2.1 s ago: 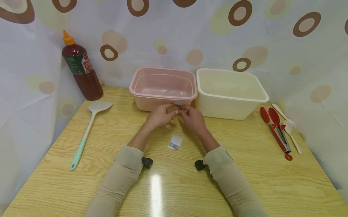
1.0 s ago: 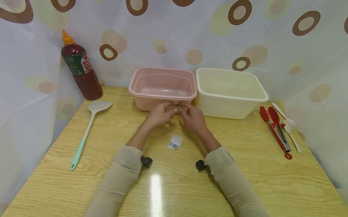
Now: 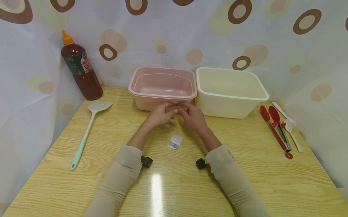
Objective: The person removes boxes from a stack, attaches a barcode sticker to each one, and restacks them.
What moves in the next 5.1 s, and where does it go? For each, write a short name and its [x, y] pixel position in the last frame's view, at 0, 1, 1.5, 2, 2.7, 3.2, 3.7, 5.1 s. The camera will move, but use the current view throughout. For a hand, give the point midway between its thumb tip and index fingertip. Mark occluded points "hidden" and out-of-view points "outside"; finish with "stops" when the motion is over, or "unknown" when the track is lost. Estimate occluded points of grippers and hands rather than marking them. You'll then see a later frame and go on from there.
barcode sticker: [173, 145] [173, 145] [173, 145] [173, 145] [173, 145] [173, 145] [174, 138] [184, 111]
white sticker backing paper: [175, 142] [175, 142] [175, 142] [175, 142] [175, 142] [175, 141] [177, 136] [187, 113]
left hand: [180, 107] [180, 107] [180, 107] [180, 107] [181, 116] [178, 122] [178, 121] [184, 114]
right hand: [182, 106] [186, 107] [184, 109] [185, 110] [181, 129] [179, 139] [183, 133] [189, 114]

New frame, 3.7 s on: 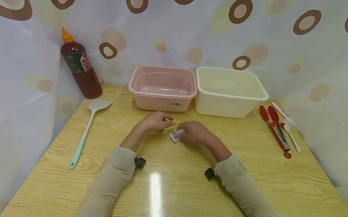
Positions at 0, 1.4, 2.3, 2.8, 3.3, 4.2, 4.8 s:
barcode sticker: [174, 137] [184, 110] [184, 109] [185, 112] [183, 114] [207, 104] [217, 105]
white sticker backing paper: [177, 135] [187, 112] [187, 112] [186, 117] [182, 118] [181, 134] [189, 135]
left hand: [178, 121] [184, 114] [184, 113] [184, 114] [183, 116] [179, 132] [190, 124]
right hand: [182, 133] [189, 113] [188, 114] [186, 113] [185, 114] [211, 101] [221, 103]

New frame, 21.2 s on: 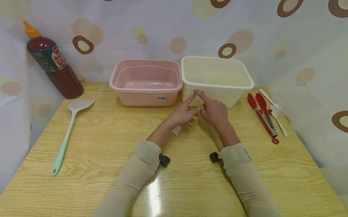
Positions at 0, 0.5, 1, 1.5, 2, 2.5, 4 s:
left hand: [200, 101] [200, 101] [200, 99] [199, 98] [179, 111] [173, 102] [173, 102]

